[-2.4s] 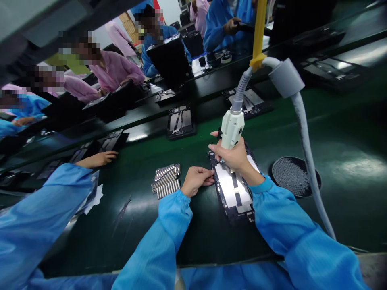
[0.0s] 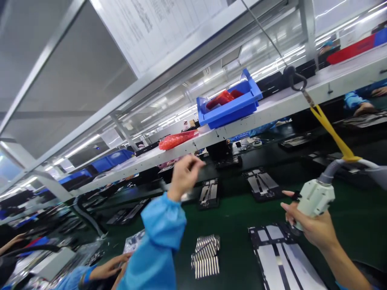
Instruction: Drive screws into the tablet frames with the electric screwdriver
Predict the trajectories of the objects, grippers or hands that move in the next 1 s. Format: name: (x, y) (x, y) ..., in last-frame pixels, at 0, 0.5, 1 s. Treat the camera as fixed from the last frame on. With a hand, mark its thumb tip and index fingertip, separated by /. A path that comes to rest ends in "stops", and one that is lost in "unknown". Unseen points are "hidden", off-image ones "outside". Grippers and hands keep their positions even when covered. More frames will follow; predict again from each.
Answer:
left hand: (205, 165)/(205, 167) (195, 129)/(200, 127) (176, 247)/(178, 243)

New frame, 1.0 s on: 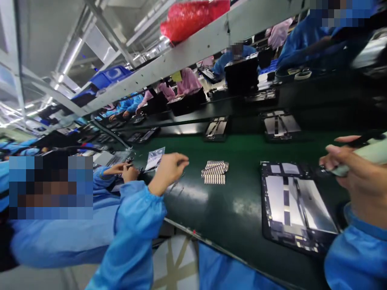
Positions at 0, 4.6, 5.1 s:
left hand: (188, 162)/(189, 160) outside unknown

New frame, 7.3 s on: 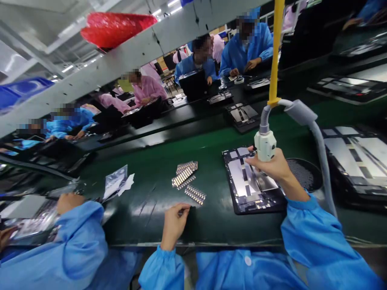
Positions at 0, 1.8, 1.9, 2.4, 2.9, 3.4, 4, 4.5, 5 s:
white electric screwdriver: (265, 146) (327, 136) (321, 135) (259, 127) (229, 143) (229, 143) (243, 140) (311, 138) (302, 139)
black tablet frame with silver panels: (253, 180) (253, 180) (253, 180) (253, 180) (253, 180) (253, 180) (242, 181) (243, 176) (245, 184)
strip of small metal parts: (195, 195) (199, 196) (185, 195) stops
left hand: (187, 209)/(190, 208) (197, 192)/(194, 192) (207, 185)/(205, 186) (229, 166)/(228, 168) (229, 168)/(227, 164) (229, 166)/(226, 163) (229, 165)/(225, 157) (227, 153)/(223, 148) (226, 161)/(221, 156)
right hand: (245, 161)/(250, 154) (282, 144)/(290, 137) (277, 144)/(285, 135) (228, 144)/(231, 133) (214, 154)/(215, 145) (214, 156)/(217, 151) (228, 150)/(231, 144) (281, 145)/(286, 139) (278, 145)/(282, 142)

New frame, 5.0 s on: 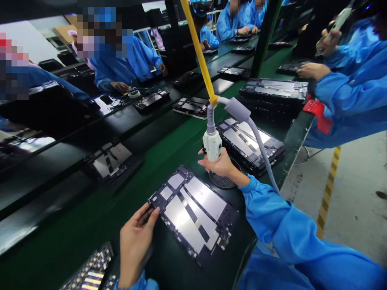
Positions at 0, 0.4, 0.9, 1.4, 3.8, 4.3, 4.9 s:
white electric screwdriver: (212, 146) (224, 142) (168, 190) (159, 196) (154, 221) (164, 222) (204, 159)
black tablet frame with silver panels: (193, 215) (203, 209) (212, 217) (213, 212) hidden hidden (186, 228)
left hand: (156, 208)/(148, 202) (161, 208)/(157, 192) (169, 210)/(162, 200) (172, 212)/(164, 198) unknown
right hand: (197, 162)/(200, 155) (195, 165)/(198, 153) (146, 224)/(150, 204) (135, 231)/(141, 205) (169, 251)/(166, 231) (167, 239)/(170, 228) (190, 175)/(192, 166)

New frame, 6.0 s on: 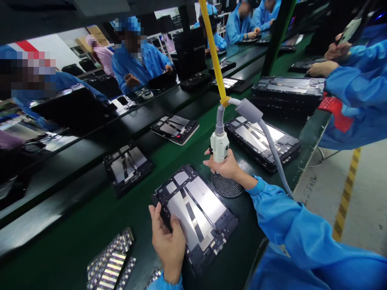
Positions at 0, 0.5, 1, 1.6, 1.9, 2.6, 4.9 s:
white electric screwdriver: (220, 147) (235, 147) (205, 163) (166, 184) (164, 182) (148, 189) (218, 153)
strip of small metal parts: (154, 278) (154, 278) outside outside outside hidden hidden
left hand: (172, 213)/(158, 203) (132, 264)/(131, 254) outside outside (155, 247)/(158, 246) (167, 216)/(166, 215) (164, 269)/(163, 258)

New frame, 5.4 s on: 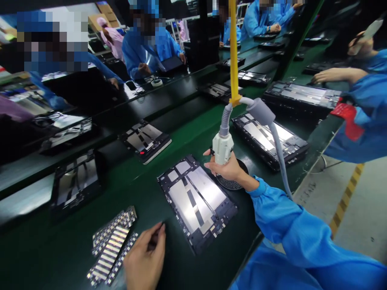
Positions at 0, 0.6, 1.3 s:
white electric screwdriver: (223, 149) (168, 162) (157, 164)
left hand: (164, 228)/(161, 225) (161, 216)/(166, 213) (157, 221)/(165, 212)
right hand: (204, 165)/(206, 156) (150, 190)/(151, 179) (138, 191)/(141, 177)

